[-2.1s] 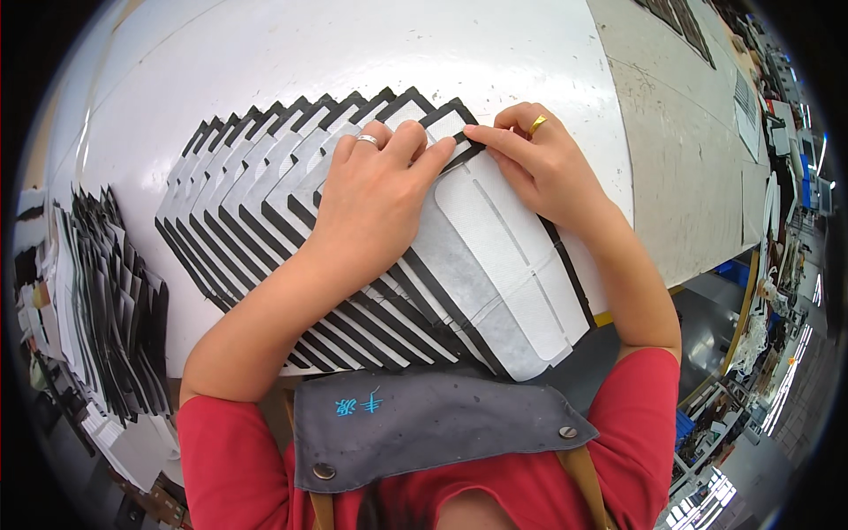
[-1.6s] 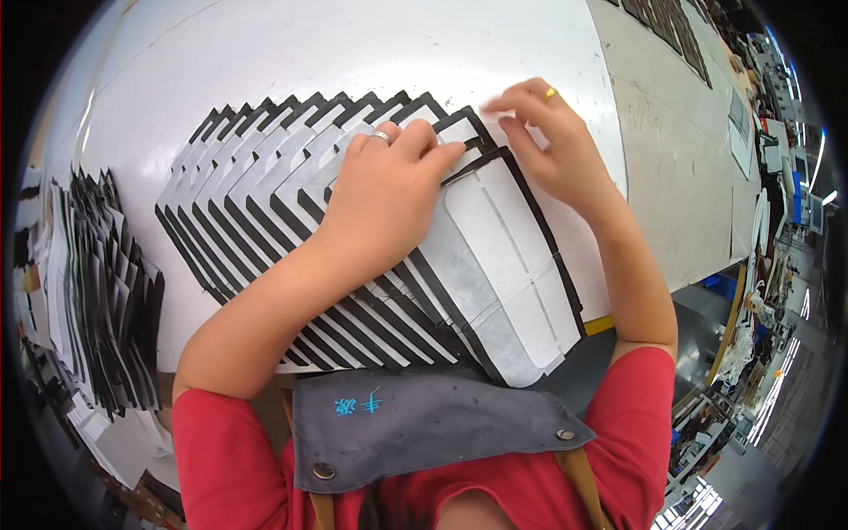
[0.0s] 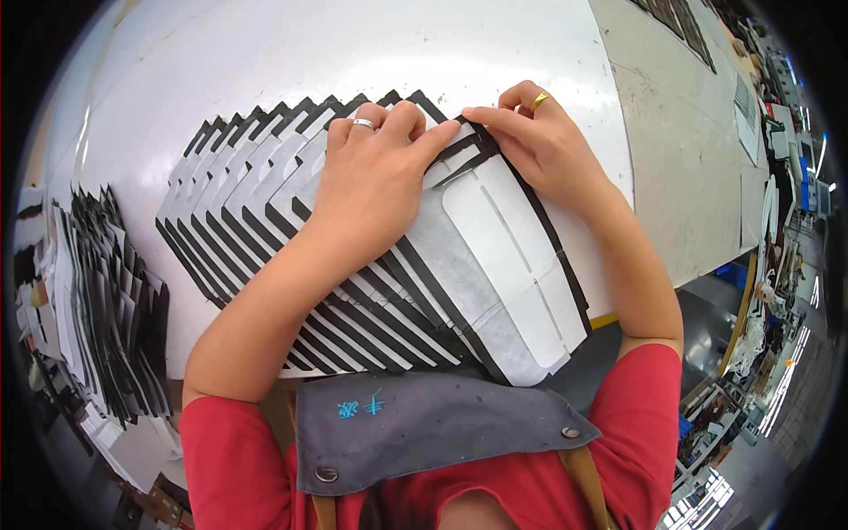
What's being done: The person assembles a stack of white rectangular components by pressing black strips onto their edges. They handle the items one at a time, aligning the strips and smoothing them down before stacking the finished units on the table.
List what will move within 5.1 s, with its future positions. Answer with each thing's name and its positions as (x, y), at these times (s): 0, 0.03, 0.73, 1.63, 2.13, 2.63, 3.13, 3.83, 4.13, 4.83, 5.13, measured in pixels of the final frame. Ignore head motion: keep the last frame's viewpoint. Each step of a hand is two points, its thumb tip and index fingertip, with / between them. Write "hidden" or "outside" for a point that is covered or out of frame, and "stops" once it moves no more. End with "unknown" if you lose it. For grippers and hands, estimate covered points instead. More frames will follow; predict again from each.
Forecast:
fanned stack of white panels with black edges: (391, 241) (390, 240) (376, 240) (374, 239) (376, 241) (379, 240) (376, 242) (368, 239) stops
left hand: (399, 160)/(452, 127) (402, 160)/(451, 128) (376, 153)/(380, 114) (375, 141)/(398, 114) (374, 147)/(403, 119) (369, 154)/(410, 115) (372, 152)/(412, 114) (348, 138)/(359, 114) (352, 139)/(370, 114) (353, 150)/(385, 116) (356, 144)/(387, 114)
right hand: (500, 128)/(469, 115) (500, 128)/(468, 114) (426, 90)/(402, 74) (448, 107)/(421, 107) (452, 108)/(417, 110) (465, 113)/(430, 100) (469, 114)/(430, 106) (409, 93)/(387, 89) (417, 96)/(392, 102) (435, 109)/(405, 103) (440, 109)/(408, 105)

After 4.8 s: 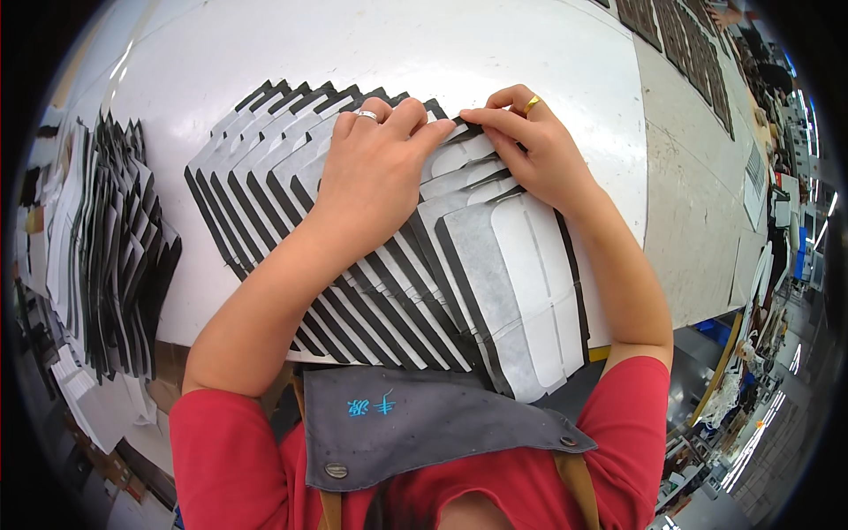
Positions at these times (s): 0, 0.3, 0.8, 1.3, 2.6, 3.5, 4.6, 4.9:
fanned stack of white panels with black edges: (401, 238) (397, 240) (390, 238) (387, 235) (388, 239) (380, 232) stops
left hand: (408, 150)/(444, 126) (412, 146)/(447, 125) (383, 135)/(396, 109) (387, 140)/(402, 113) (381, 145)/(420, 122) (366, 132)/(374, 103) (351, 146)/(386, 122) (353, 144)/(388, 123)
right hand: (488, 131)/(464, 118) (492, 131)/(466, 121) (442, 101)/(424, 89) (444, 107)/(427, 104) (472, 130)/(443, 113) (422, 102)/(404, 93) (447, 119)/(413, 106) (448, 119)/(413, 107)

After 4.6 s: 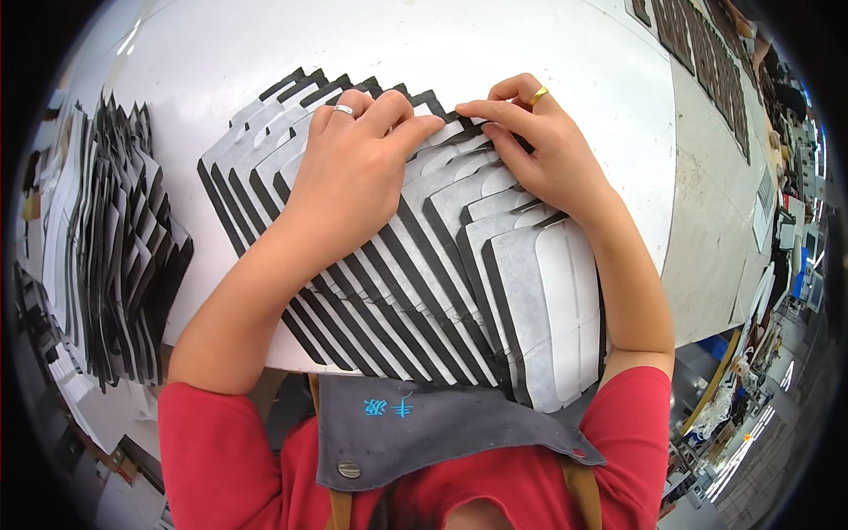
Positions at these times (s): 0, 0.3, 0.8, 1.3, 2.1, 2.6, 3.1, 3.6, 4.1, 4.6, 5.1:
fanned stack of white panels with black edges: (413, 245) (409, 244) (408, 244) (401, 240) (404, 241) (403, 243) (397, 237) stops
left hand: (390, 148)/(430, 127) (393, 147)/(433, 127) (375, 135)/(398, 112) (379, 134)/(394, 107) (366, 143)/(406, 120) (372, 140)/(410, 116) (347, 125)/(358, 101) (351, 129)/(376, 109) (345, 129)/(375, 115) (337, 133)/(379, 111) (337, 136)/(385, 109)
right hand: (492, 129)/(460, 112) (494, 129)/(459, 113) (488, 98)/(469, 85) (451, 103)/(423, 94) (474, 117)/(438, 98) (473, 123)/(437, 110) (419, 92)/(395, 69) (427, 101)/(399, 100) (435, 109)/(398, 107) (444, 112)/(410, 99) (451, 115)/(415, 110)

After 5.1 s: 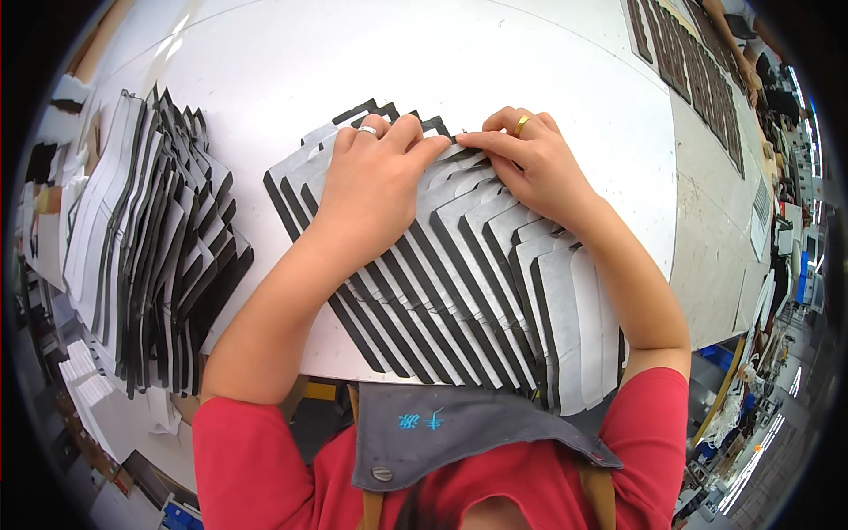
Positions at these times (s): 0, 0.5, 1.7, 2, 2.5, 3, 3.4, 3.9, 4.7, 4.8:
fanned stack of white panels with black edges: (447, 257) (441, 255) (431, 258) stops
left hand: (398, 164)/(441, 143) (387, 149)/(398, 128) (382, 160)/(419, 140) (382, 160)/(420, 140) (383, 151)/(407, 137) (368, 151)/(381, 126) (369, 148)/(390, 138) (367, 152)/(398, 134) (354, 134)/(363, 118) (351, 133)/(357, 116)
right hand: (494, 151)/(466, 146) (444, 121)/(429, 102) (472, 146)/(447, 129) (473, 145)/(448, 128) (465, 128)/(445, 117) (428, 120)/(408, 111) (443, 132)/(412, 131) (454, 134)/(423, 121) (433, 114)/(411, 92) (425, 109)/(406, 85)

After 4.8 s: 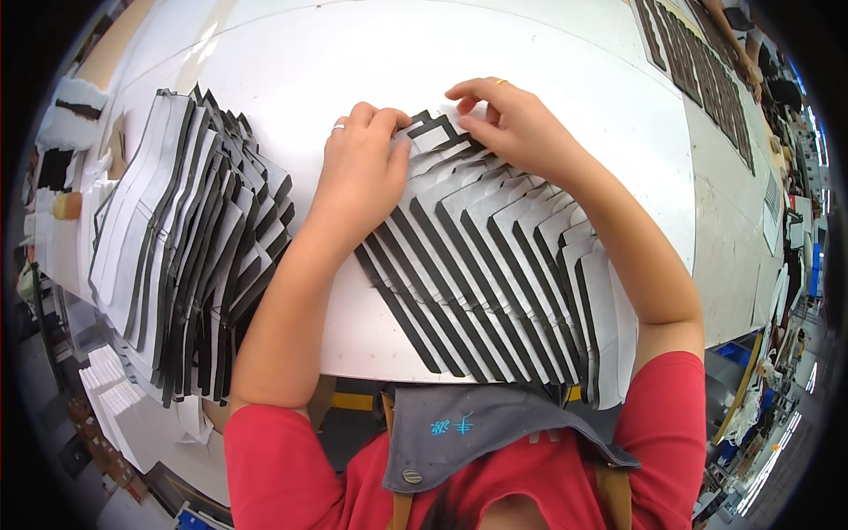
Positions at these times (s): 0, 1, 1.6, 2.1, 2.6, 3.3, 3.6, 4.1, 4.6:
left hand: (400, 142)/(403, 126) (398, 149)/(421, 135) (396, 153)/(425, 135) (378, 149)/(396, 127) (381, 143)/(391, 122) (380, 142)/(399, 130) (379, 147)/(407, 129) (376, 154)/(410, 130) (373, 158)/(407, 133)
right hand: (470, 120)/(450, 97) (480, 130)/(450, 119) (479, 140)/(445, 125) (461, 111)/(445, 97) (437, 110)/(422, 104) (449, 126)/(425, 124) (455, 121)/(429, 112) (460, 128)/(430, 119) (454, 135)/(426, 131)

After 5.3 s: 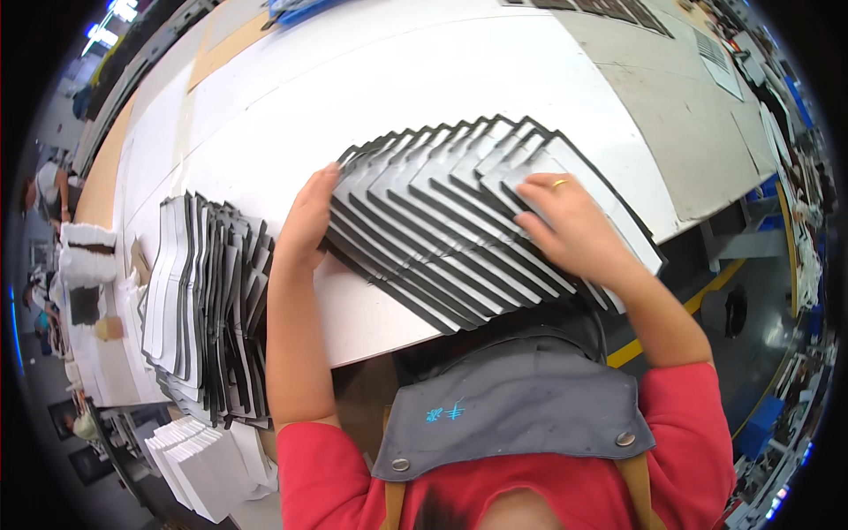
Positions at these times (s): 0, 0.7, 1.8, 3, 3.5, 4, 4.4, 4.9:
fanned stack of white panels with black edges: (477, 219) (497, 180) (504, 197) (531, 196) (529, 193) (518, 190) stops
left hand: (330, 165)/(347, 171) (357, 232)/(421, 188) (634, 308)/(639, 323) (487, 203)/(486, 197) (422, 124)/(413, 102) (425, 127)/(422, 107) (425, 128)/(414, 108) (424, 131)/(414, 115)
right hand: (526, 216)/(523, 190) (413, 174)/(417, 182) (513, 183)/(482, 165) (530, 119)/(540, 120) (475, 87)/(466, 64) (444, 107)/(433, 103) (445, 110)/(429, 102) (449, 117)/(427, 108)

